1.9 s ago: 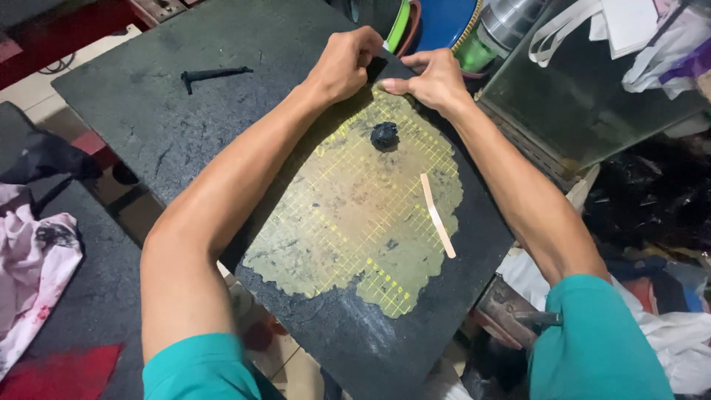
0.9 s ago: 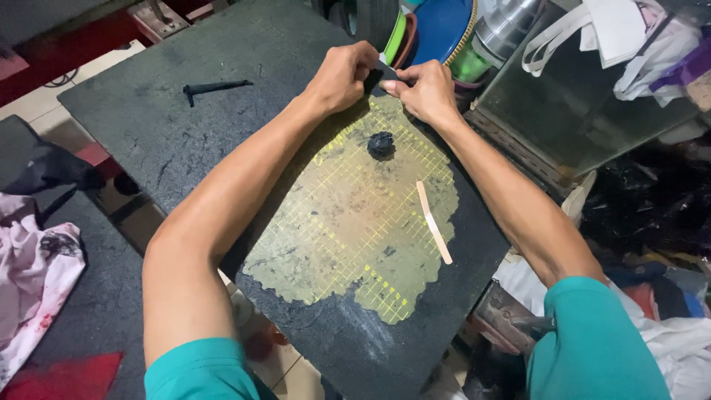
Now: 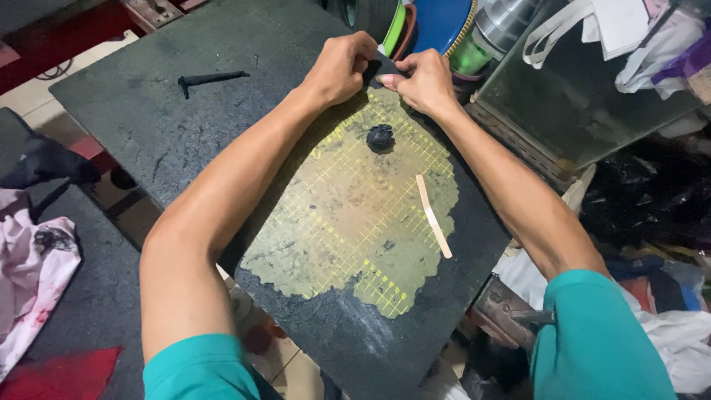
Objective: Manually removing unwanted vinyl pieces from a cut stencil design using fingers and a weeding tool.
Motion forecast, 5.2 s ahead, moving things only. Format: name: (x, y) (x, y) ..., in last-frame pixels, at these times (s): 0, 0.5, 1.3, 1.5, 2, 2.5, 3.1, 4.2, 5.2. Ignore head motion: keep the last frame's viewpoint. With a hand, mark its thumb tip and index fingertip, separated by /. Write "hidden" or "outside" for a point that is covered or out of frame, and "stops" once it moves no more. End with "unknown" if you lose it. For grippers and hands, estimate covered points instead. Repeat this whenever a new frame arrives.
silver pointed weeding tool: (382, 50) (382, 49) (381, 48) hidden hidden hidden hidden (395, 62) hidden
left hand: (352, 67)/(371, 57) (350, 70)/(371, 58) (351, 71)/(374, 56) (353, 67)/(374, 53) (356, 66)/(374, 54) (355, 67)/(373, 56) (355, 69)/(374, 56) (392, 82)/(400, 72) (398, 76)/(407, 68)
right hand: (380, 76)/(394, 80) (382, 71)/(395, 75) (391, 83)/(396, 64) (386, 82)/(395, 63) (391, 84)/(406, 85) (399, 81)/(408, 77) (392, 90)/(420, 80) (425, 68)/(427, 66) (434, 88)/(427, 85)

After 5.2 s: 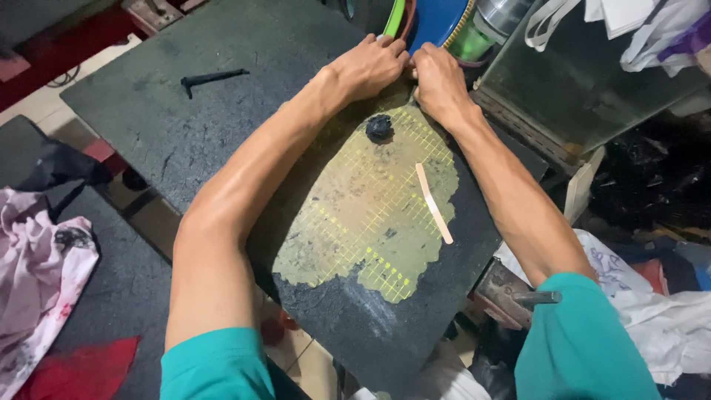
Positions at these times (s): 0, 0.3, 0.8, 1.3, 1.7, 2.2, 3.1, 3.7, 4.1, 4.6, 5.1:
left hand: (392, 68)/(401, 60) (387, 65)/(393, 64) (383, 55)/(394, 51) (391, 71)/(394, 63) (393, 71)/(387, 69) (390, 62)/(394, 45) (399, 53)/(395, 56) (392, 38)/(393, 49) (413, 75)/(405, 67) (390, 64)/(395, 68) (407, 69)/(407, 69)
right hand: (429, 78)/(422, 76) (415, 71)/(416, 80) (394, 73)/(405, 79) (411, 75)/(408, 78) (409, 71)/(409, 77) (411, 63)/(413, 77) (393, 71)/(414, 73) (401, 66)/(409, 80) (409, 68)/(421, 74) (414, 68)/(428, 67) (415, 66)/(431, 70)

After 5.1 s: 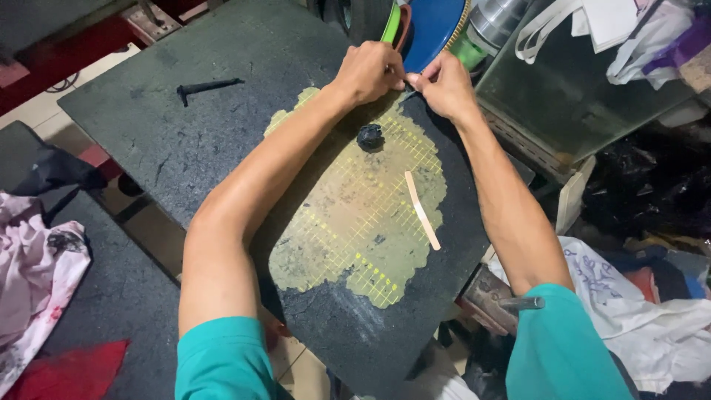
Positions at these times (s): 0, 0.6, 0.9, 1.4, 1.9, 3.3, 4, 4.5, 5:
black ball of vinyl scraps: (370, 137) (370, 137) (370, 137) (370, 137) (370, 137) hidden (372, 116) (372, 115) (365, 95)
left hand: (402, 78)/(402, 77) (400, 78)/(399, 79) (392, 76)/(398, 78) (403, 77)/(399, 77) (396, 90)/(381, 96) (372, 106)/(379, 95) (379, 134)/(384, 101) (386, 134)/(385, 105) (383, 116)/(374, 78)
right hand: (409, 75)/(424, 78) (402, 95)/(405, 94) (404, 89)/(412, 96) (426, 90)/(428, 95) (396, 111)/(395, 90) (381, 96)/(394, 101) (384, 100)/(395, 97) (401, 115)/(414, 98) (376, 128)/(373, 115)

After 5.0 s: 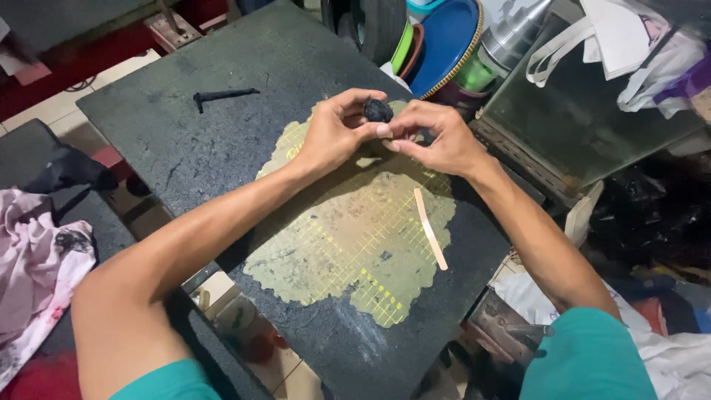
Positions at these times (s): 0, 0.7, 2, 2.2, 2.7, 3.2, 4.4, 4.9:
black ball of vinyl scraps: (378, 111) (372, 109) (375, 136) stops
left hand: (394, 133)/(387, 96) (372, 104)/(381, 104) (410, 60)/(395, 69) (404, 75)/(394, 75) stops
right hand: (387, 144)/(385, 132) (410, 121)/(404, 117) (422, 120)/(426, 80) (413, 141)/(409, 109) (421, 126)/(418, 117) (414, 116)/(417, 115) (410, 113)/(418, 115) (428, 111)/(415, 115)

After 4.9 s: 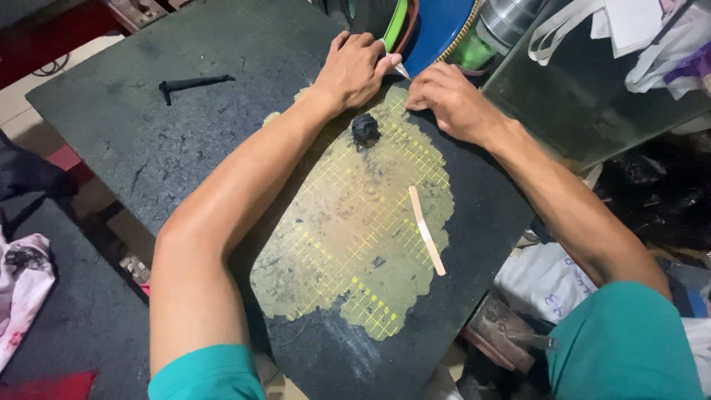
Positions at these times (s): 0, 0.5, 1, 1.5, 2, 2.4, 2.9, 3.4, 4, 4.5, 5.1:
right hand: (423, 100)/(409, 105) (402, 102)/(404, 106) (415, 97)/(413, 105) (402, 107)/(409, 107) (414, 102)/(418, 110) (410, 112)/(409, 94) (412, 104)/(417, 112) (410, 114)/(406, 103) (414, 104)/(421, 116) (408, 113)/(411, 113) (434, 94)/(425, 96)

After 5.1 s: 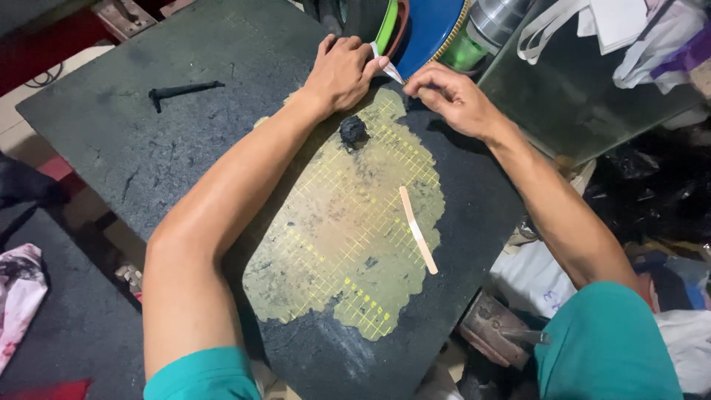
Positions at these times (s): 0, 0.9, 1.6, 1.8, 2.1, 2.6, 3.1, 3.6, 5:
left hand: (383, 57)/(372, 61) (386, 69)/(393, 66) (390, 73)/(391, 74) (388, 79)/(393, 78) (385, 73)/(386, 83) (389, 81)/(395, 79) (396, 82)/(398, 78) (385, 74)/(392, 83) (386, 60)/(389, 61)
right hand: (421, 93)/(413, 95) (404, 91)/(410, 97) (402, 91)/(414, 103) (404, 87)/(416, 103) (408, 71)/(417, 93) (412, 93)/(413, 98) (424, 94)/(415, 91) (421, 89)/(421, 100) (389, 89)/(401, 94)

